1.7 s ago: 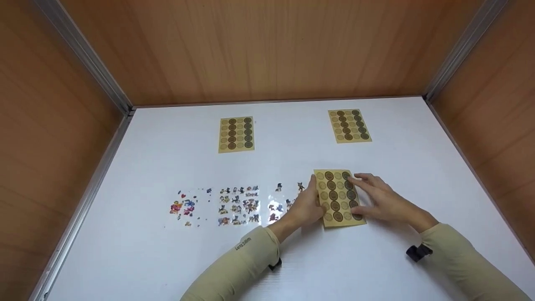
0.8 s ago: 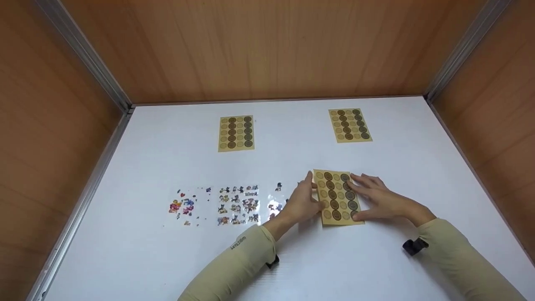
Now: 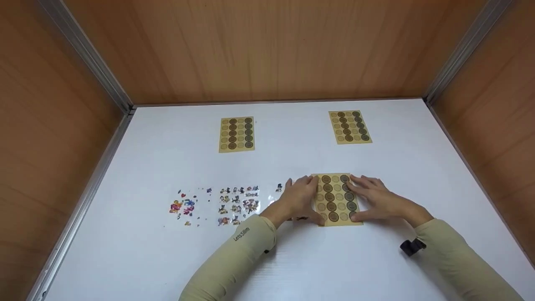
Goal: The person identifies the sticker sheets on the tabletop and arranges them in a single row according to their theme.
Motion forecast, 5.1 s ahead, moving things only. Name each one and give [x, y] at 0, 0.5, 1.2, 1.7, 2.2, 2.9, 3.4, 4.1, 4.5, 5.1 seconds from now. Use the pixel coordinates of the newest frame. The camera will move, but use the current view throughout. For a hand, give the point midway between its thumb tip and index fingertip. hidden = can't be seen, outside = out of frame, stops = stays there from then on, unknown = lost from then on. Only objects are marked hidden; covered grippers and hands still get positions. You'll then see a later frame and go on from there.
tan sheet of round stickers: [237, 134] [237, 134] [237, 134] [237, 134] [237, 134] [237, 134] [236, 133] [238, 140] [235, 150] [236, 149]
left hand: [317, 199] [319, 201] [318, 203] [319, 203] [296, 169] [224, 147] [214, 142] [218, 145] [222, 147] [225, 150]
right hand: [345, 200] [345, 200] [345, 200] [345, 196] [323, 179] [259, 153] [249, 144] [248, 144] [244, 153] [244, 154]

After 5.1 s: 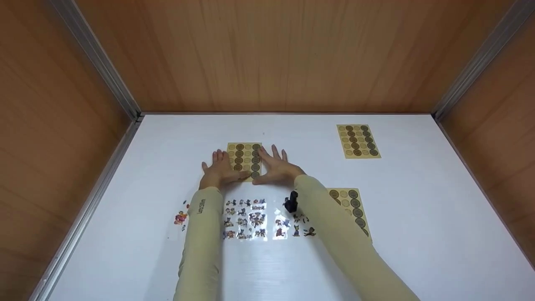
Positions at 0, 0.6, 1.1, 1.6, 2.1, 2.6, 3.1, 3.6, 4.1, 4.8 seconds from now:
right hand: [252, 166] [252, 166] [252, 166] [251, 165] [251, 166] [252, 164] [252, 164] [254, 161] [257, 156] [261, 153]

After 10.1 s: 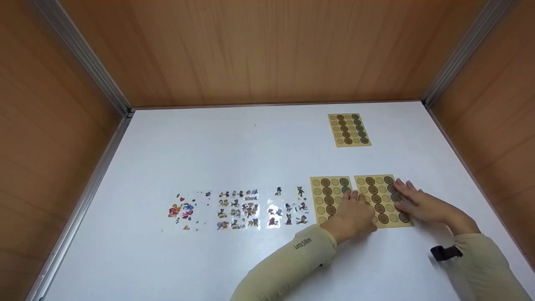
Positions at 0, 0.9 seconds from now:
left hand: [369, 220] [331, 155]
right hand: [391, 193] [372, 135]

